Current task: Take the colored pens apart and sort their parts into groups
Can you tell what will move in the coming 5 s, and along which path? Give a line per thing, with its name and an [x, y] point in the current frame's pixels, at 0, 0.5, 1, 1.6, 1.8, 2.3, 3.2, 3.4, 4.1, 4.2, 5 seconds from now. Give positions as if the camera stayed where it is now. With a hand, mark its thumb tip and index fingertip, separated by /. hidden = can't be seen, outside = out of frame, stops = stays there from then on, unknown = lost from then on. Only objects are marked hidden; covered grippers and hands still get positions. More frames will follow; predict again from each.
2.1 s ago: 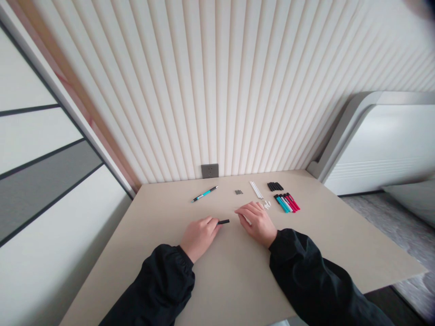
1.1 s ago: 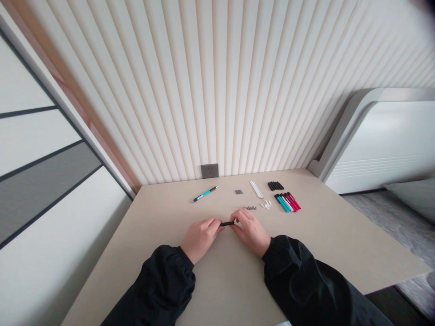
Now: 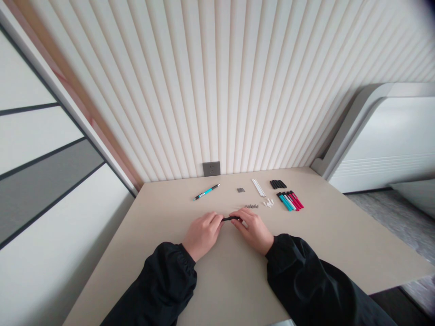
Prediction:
right hand: [234, 221]/[230, 218] [237, 218]/[231, 215] [232, 226]/[229, 217] [232, 225]/[229, 222] [236, 217]/[234, 229] [233, 222]/[234, 234] [233, 224]/[232, 231] [234, 226]/[230, 226] [231, 227]/[230, 224] [231, 227]/[229, 221] [232, 221]/[233, 235]

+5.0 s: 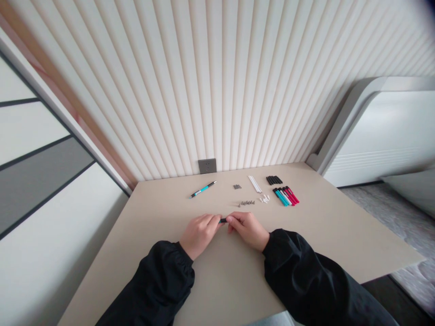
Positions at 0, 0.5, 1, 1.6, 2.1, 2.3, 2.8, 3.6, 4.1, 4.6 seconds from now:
left hand: [221, 224]/[221, 222] [219, 222]/[222, 219] [222, 228]/[224, 223] [218, 225]/[219, 222] [218, 224]/[219, 224] [217, 223]/[216, 223] [221, 227]/[216, 229] stops
right hand: [228, 218]/[229, 232] [233, 213]/[228, 227] [233, 222]/[228, 224] [230, 224]/[226, 215] [232, 220]/[226, 219] [232, 220]/[228, 217] [228, 225]/[225, 222] [228, 226]/[225, 219] [229, 224]/[228, 226] [228, 225]/[224, 221]

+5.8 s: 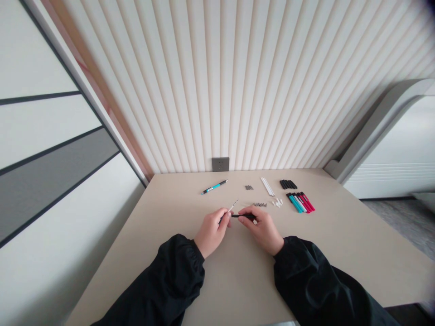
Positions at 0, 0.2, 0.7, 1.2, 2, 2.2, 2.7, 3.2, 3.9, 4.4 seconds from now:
black pen grip: [239, 216] [242, 217] [241, 214] [240, 214] [241, 219] [240, 218] [242, 218] [307, 178] [298, 182] [298, 182]
white ink refill: [232, 207] [236, 210] [235, 212] [234, 213] [234, 217] [233, 216] [234, 217] [231, 209] [235, 212] [232, 212]
right hand: [240, 219]/[239, 216] [239, 220]/[241, 214] [240, 219]/[240, 208] [243, 217]/[241, 212] [243, 222]/[241, 219] [242, 219]/[240, 220] [242, 222]/[237, 220] [306, 181]/[306, 182] [305, 180]/[300, 179] [236, 215]/[230, 212]

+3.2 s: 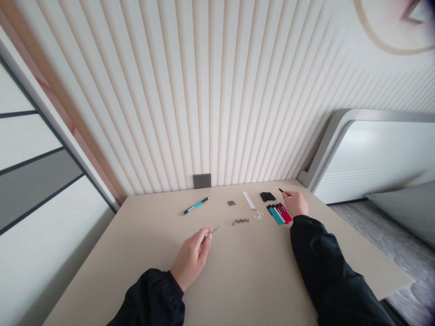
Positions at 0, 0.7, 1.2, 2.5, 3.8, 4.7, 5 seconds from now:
teal pen barrel with black end: [203, 241] hidden hidden hidden hidden [214, 230] [216, 231]
white ink refill: [213, 231] [218, 233] [214, 234] [214, 233] [256, 202] stops
left hand: [210, 238]/[213, 235] [212, 237]/[211, 242] [212, 237]/[210, 242] [210, 237]/[208, 244] [204, 234]/[211, 223] [210, 231]/[213, 229] [210, 232]/[214, 235]
right hand: [284, 193]/[283, 194] [282, 193]/[279, 191] [218, 237]/[212, 234] [239, 196]/[237, 201] [259, 201]/[259, 208] [218, 231]/[213, 223] [219, 231]/[215, 226]

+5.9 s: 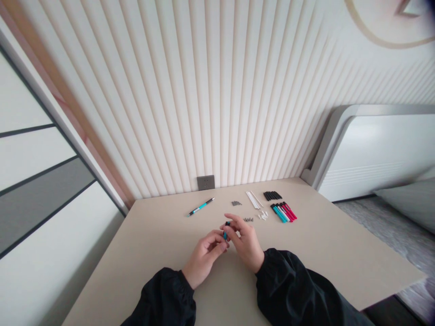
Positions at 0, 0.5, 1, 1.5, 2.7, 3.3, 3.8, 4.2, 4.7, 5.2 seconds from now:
teal pen barrel with black end: [226, 232] [267, 216] [291, 207] [292, 210] stops
teal pen with black grip: [201, 206] [201, 206] [201, 206] [201, 206] [204, 205] [200, 210] [209, 215] [218, 228] [220, 236] [219, 234]
silver pen tip: [213, 198] [213, 198] [213, 198] [213, 198] [215, 198] [210, 198] [227, 211] [227, 217] [228, 224] [228, 231]
left hand: [227, 243]/[226, 251] [230, 247]/[231, 252] [230, 247]/[232, 251] [228, 241]/[227, 240] [196, 217]/[199, 210] [194, 218]/[194, 217] [193, 221]/[197, 219] [204, 229]/[210, 225] [216, 240]/[216, 239] [215, 238]/[216, 235]
right hand: [227, 229]/[224, 219] [294, 194]/[291, 190] [295, 202]/[290, 198] [263, 216]/[258, 210] [271, 211]/[269, 213] [273, 211]/[271, 214] [253, 216]/[248, 208] [230, 227]/[229, 235] [228, 230]/[231, 245] [227, 235]/[225, 232]

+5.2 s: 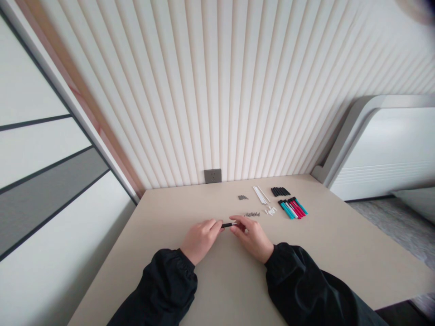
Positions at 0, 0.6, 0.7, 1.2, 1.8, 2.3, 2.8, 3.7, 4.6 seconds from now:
silver pen tip: [235, 224] hidden hidden hidden [234, 224] [237, 222] [254, 219] hidden hidden
right hand: [233, 227]/[231, 224] [236, 224]/[235, 235] [234, 226]/[233, 227] [234, 228]/[230, 224] [236, 224]/[232, 224] [238, 224]/[236, 225] [256, 220]/[253, 221] [237, 232]/[233, 233] [237, 233]/[235, 237]

